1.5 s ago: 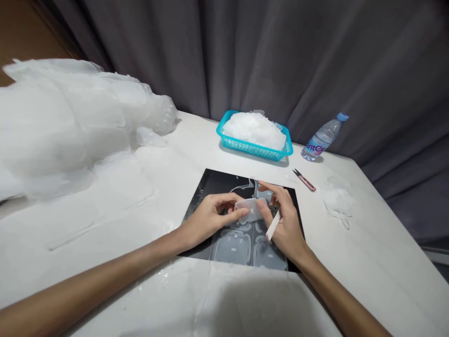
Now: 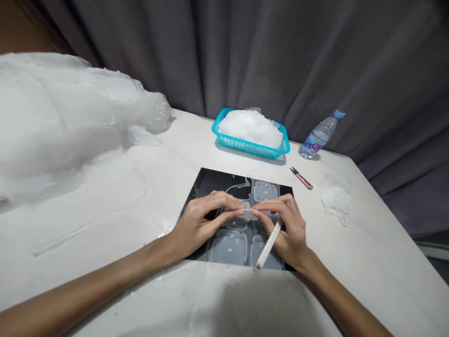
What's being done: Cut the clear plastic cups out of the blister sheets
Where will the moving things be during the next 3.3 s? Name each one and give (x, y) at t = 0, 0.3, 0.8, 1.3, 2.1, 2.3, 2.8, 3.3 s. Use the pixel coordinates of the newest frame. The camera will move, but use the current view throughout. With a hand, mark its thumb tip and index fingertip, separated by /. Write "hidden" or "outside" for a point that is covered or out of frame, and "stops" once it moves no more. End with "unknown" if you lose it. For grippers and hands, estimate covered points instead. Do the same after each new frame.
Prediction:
clear plastic cup: (247, 213) (241, 212) (228, 159) hidden hidden hidden hidden hidden
white craft knife: (270, 242) (285, 215) (277, 202) (275, 200) (317, 194) (306, 199) (301, 207) (298, 206)
left hand: (240, 214)/(243, 215) (238, 203)/(236, 203) (231, 154)/(221, 152) (227, 114)/(215, 111) (266, 213)/(267, 199) (265, 213)/(266, 190) stops
right hand: (256, 212)/(255, 210) (273, 193)/(271, 195) (270, 189)/(274, 187) (270, 187)/(272, 186) (319, 175)/(283, 184) (279, 192)/(278, 198) (275, 204)/(273, 206) (274, 204)/(272, 205)

